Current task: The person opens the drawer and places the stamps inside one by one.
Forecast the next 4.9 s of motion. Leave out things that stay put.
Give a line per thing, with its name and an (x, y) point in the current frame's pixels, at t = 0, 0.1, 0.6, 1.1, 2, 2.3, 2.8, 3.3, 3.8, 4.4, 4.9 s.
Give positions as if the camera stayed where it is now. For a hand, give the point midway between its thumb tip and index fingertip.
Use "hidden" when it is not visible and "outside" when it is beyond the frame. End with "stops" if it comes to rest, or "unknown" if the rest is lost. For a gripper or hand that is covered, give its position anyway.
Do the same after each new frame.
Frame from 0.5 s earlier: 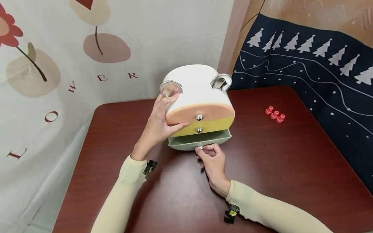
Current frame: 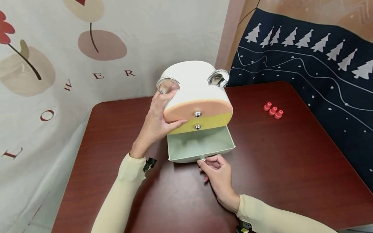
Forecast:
small red stamp: (279, 115) (279, 115) (279, 115) (279, 115) (279, 115) (279, 113) (277, 115) (276, 119) (271, 120) (250, 127) (219, 133)
right hand: (197, 163) (197, 164) (204, 168) (235, 152) (268, 114) (274, 111) (273, 113) (274, 118) (270, 119) (247, 126) (215, 134)

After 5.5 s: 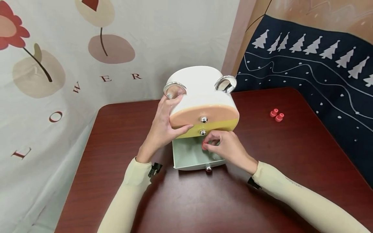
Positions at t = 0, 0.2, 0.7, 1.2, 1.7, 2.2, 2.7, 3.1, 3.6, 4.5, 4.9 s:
small red stamp: (280, 117) (280, 117) (280, 117) (280, 117) (280, 117) (280, 117) (280, 117) (280, 117) (281, 116) (278, 121) (269, 124)
right hand: (199, 147) (196, 149) (196, 150) (200, 147) (228, 136) (248, 128) (264, 120) (271, 118) (276, 115) (275, 119) (266, 123)

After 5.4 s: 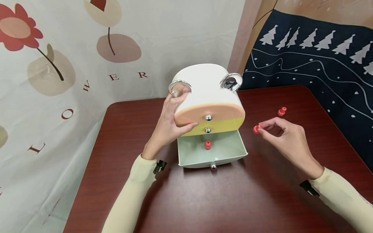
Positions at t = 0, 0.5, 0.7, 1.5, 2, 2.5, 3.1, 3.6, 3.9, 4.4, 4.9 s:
small red stamp: (258, 129) (232, 141) (219, 147) (204, 153) stops
small red stamp: (282, 111) (282, 111) (282, 111) (282, 111) (282, 111) (282, 111) (282, 111) (282, 111) (282, 111) (281, 111) (277, 118)
right hand: (255, 129) (229, 143) (216, 149) (200, 155) (201, 155) (213, 147) (249, 126) (267, 111) (273, 110) (278, 110) (275, 116)

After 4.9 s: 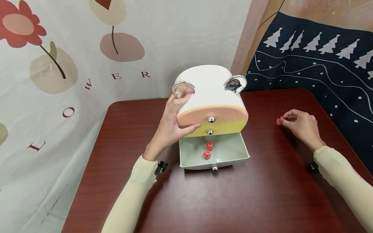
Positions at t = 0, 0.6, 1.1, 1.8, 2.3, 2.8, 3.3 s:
small red stamp: (280, 121) (266, 130) (240, 143) (216, 152) stops
right hand: (277, 119) (264, 130) (238, 145) (212, 153) (212, 151) (213, 172) (211, 170)

